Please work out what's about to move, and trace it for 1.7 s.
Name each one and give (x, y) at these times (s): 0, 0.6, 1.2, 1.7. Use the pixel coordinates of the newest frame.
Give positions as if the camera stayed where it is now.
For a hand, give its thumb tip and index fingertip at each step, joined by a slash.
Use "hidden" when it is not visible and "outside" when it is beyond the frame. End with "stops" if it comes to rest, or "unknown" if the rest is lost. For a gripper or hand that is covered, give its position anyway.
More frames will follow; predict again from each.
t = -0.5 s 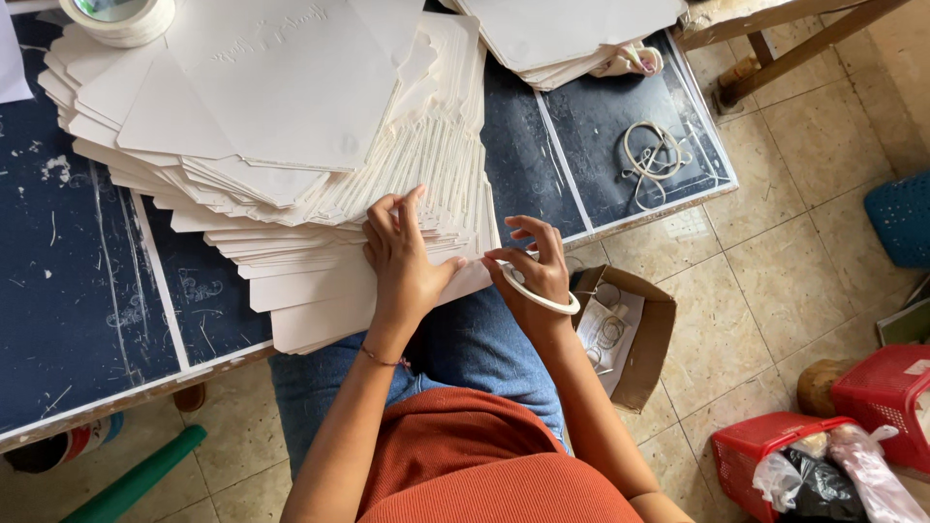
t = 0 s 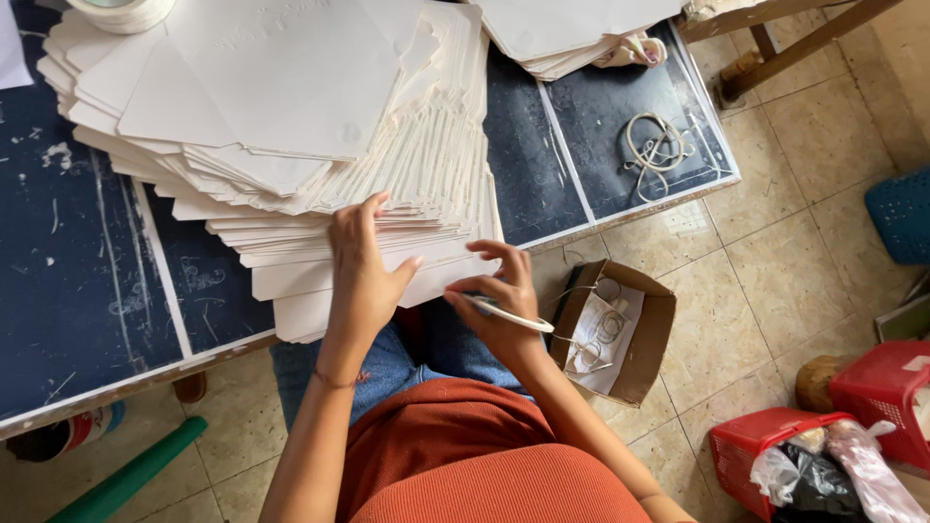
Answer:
thin white tape roll: (509, 314) (521, 307) (562, 284) (563, 282)
left hand: (421, 264)/(385, 191) (401, 311)/(358, 240) (454, 294)/(424, 227) (389, 250)/(398, 245)
right hand: (447, 293)/(453, 288) (463, 283)/(468, 279) (498, 272)/(515, 267) (498, 237)/(518, 240)

